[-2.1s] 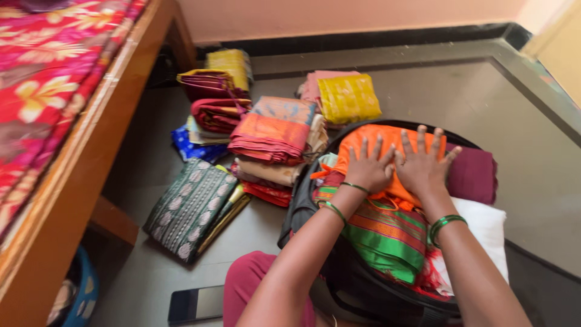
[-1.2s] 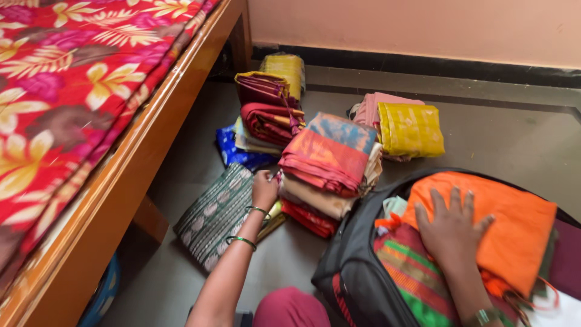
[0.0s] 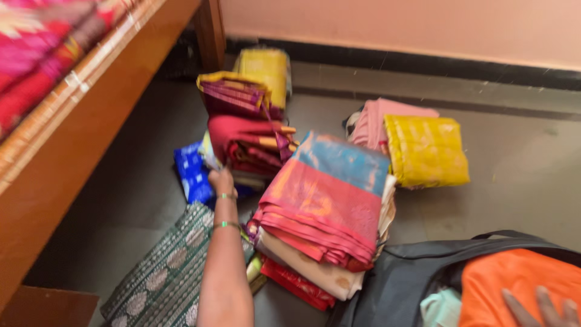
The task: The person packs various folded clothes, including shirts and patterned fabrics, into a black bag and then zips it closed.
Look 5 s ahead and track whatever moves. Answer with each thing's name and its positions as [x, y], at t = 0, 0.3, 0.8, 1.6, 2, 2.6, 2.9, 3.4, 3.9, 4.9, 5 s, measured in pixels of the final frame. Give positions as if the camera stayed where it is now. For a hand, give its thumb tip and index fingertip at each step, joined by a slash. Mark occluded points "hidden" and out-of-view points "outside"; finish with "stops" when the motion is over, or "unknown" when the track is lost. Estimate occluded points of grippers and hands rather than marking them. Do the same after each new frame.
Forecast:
light blue folded cloth with yellow fringe: [222, 163] [230, 165] [174, 208] hidden outside outside outside outside outside outside outside
left hand: [230, 156]/[227, 162] [239, 168]/[230, 163] [166, 226]/[152, 210] outside outside outside outside outside outside outside outside
right hand: [486, 325]/[496, 291] [489, 322]/[514, 292] outside/[506, 312] unknown

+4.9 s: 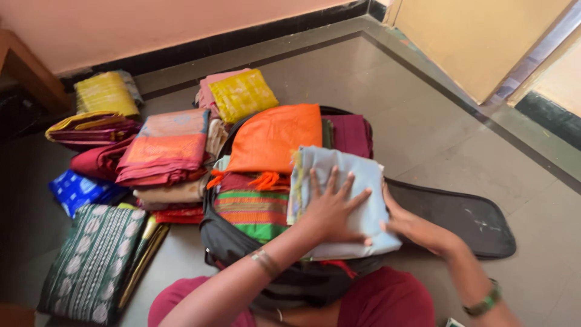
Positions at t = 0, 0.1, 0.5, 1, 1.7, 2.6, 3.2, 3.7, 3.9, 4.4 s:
light blue folded cloth with yellow fringe: [343, 202] [343, 205] [342, 202] [351, 207] [345, 205] [333, 207] [322, 191] [325, 219] [345, 208] [345, 208]
black zippered travel bag: [295, 209] [295, 209] [295, 209] [295, 209] [295, 209] [295, 209] [295, 209] [295, 209] [295, 209] [301, 197]
left hand: [372, 246]/[370, 188] [363, 257]/[368, 194] [356, 258]/[368, 195] [355, 217]/[332, 166] [339, 225]/[322, 178] [302, 145]/[298, 136] [325, 147]/[311, 115] [328, 148]/[314, 143] [341, 159]/[314, 138] [334, 165]/[315, 141]
right hand: [380, 222]/[381, 195] [387, 241]/[377, 230] [376, 242]/[386, 232] [383, 244]/[372, 203] [365, 212]/[369, 176] [325, 229]/[314, 188] [316, 241]/[303, 197] [316, 243]/[304, 202] [338, 209]/[336, 183] [433, 221]/[420, 219]

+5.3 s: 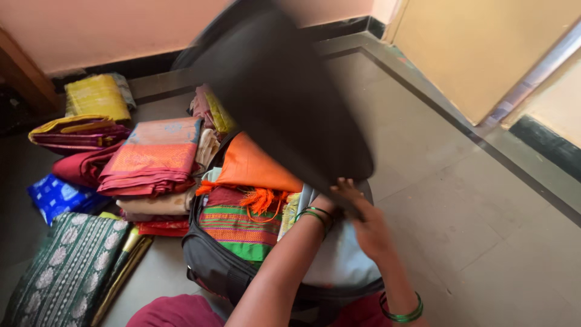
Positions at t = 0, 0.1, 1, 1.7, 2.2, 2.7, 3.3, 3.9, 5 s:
black zippered travel bag: [286, 227] [276, 222] [279, 207] [279, 211] [275, 226] [272, 228] [270, 230] [278, 222] [277, 223]
left hand: [360, 189]/[347, 167] [353, 201]/[345, 179] [321, 133]/[303, 122] [298, 130]/[293, 140] [297, 140]/[290, 145] [297, 146]/[288, 147] [297, 149]/[286, 149] [284, 154]/[277, 146] [282, 151]/[276, 141]
right hand: [351, 211]/[343, 187] [344, 223]/[319, 194] [257, 304]/[264, 273] [273, 263]/[283, 268] [274, 253]/[280, 262] [342, 247]/[336, 253] [338, 246]/[332, 237] [285, 155]/[284, 145] [396, 265]/[382, 261]

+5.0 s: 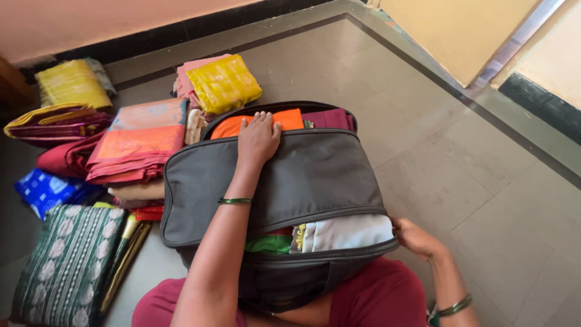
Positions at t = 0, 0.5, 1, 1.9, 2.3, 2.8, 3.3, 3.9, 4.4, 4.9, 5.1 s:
black zippered travel bag: [277, 195] [280, 195] [273, 197] [271, 190] [261, 198] [259, 203] [264, 201] [262, 206] [266, 200] stops
left hand: [277, 123]/[269, 113] [371, 248]/[354, 187] [337, 253]/[330, 190] [298, 234]/[310, 188] [202, 252]/[219, 219] [193, 277]/[186, 265] [204, 254]/[198, 253] [178, 254]/[175, 257] [210, 260]/[201, 261] [208, 244]/[187, 240] [186, 254]/[178, 249]
right hand: [394, 228]/[381, 225] [389, 231]/[375, 236] [403, 223]/[409, 238] [317, 234]/[329, 242] [268, 245]/[286, 255] [192, 264]/[208, 270] [216, 261]/[218, 248] [210, 263]/[214, 251] [208, 245]/[209, 239] [205, 249]/[207, 233] [206, 249]/[206, 232]

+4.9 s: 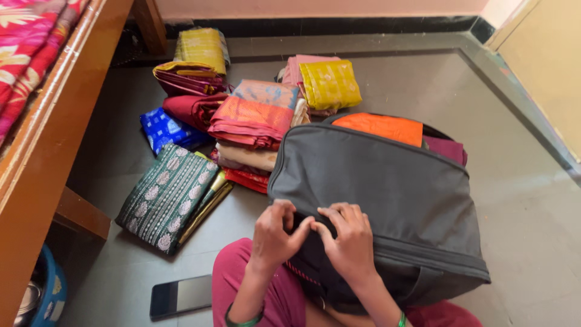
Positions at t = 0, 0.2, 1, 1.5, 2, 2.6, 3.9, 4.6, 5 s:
black zippered travel bag: [377, 202] [378, 201] [379, 199] [375, 194] [384, 201] [372, 200] [368, 204] [360, 201] [357, 202]
left hand: [308, 221]/[291, 210] [291, 222]/[285, 215] [279, 219]/[288, 205] [248, 197]/[253, 188] [373, 176]/[375, 147] [386, 136]/[384, 119] [393, 131]/[387, 125] [402, 131]/[401, 128] [404, 129]/[405, 128]
right hand: [315, 224]/[321, 210] [316, 225]/[320, 210] [317, 232]/[309, 227] [263, 198]/[261, 188] [378, 176]/[375, 148] [392, 151]/[398, 128] [412, 145]/[427, 136] [486, 150]/[483, 152] [463, 192]/[456, 196]

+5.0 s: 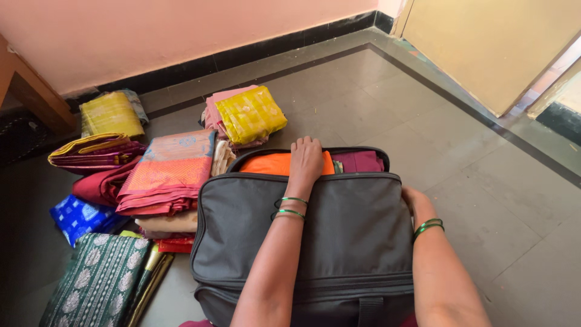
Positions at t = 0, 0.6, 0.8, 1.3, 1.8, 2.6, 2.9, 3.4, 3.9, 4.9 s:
black zippered travel bag: [301, 234] [302, 239] [301, 237] [298, 233] [294, 235] [290, 241] [289, 244] [294, 239] [297, 238] [308, 230]
left hand: [315, 151]/[316, 150] [316, 152]/[317, 152] [314, 151]/[315, 151] [328, 150]/[314, 150] [368, 171]/[343, 144] [365, 171]/[346, 153] [367, 167]/[347, 152] [373, 190]/[361, 167] [373, 181]/[356, 172] [281, 167]/[267, 160]
right hand: [399, 187]/[394, 193] [399, 171]/[399, 178] [402, 168]/[404, 178] [399, 164]/[402, 171] [389, 181]/[389, 190] [395, 169]/[402, 176] [397, 162]/[401, 170] [387, 165]/[391, 182] [387, 151]/[391, 169] [287, 168]/[293, 153]

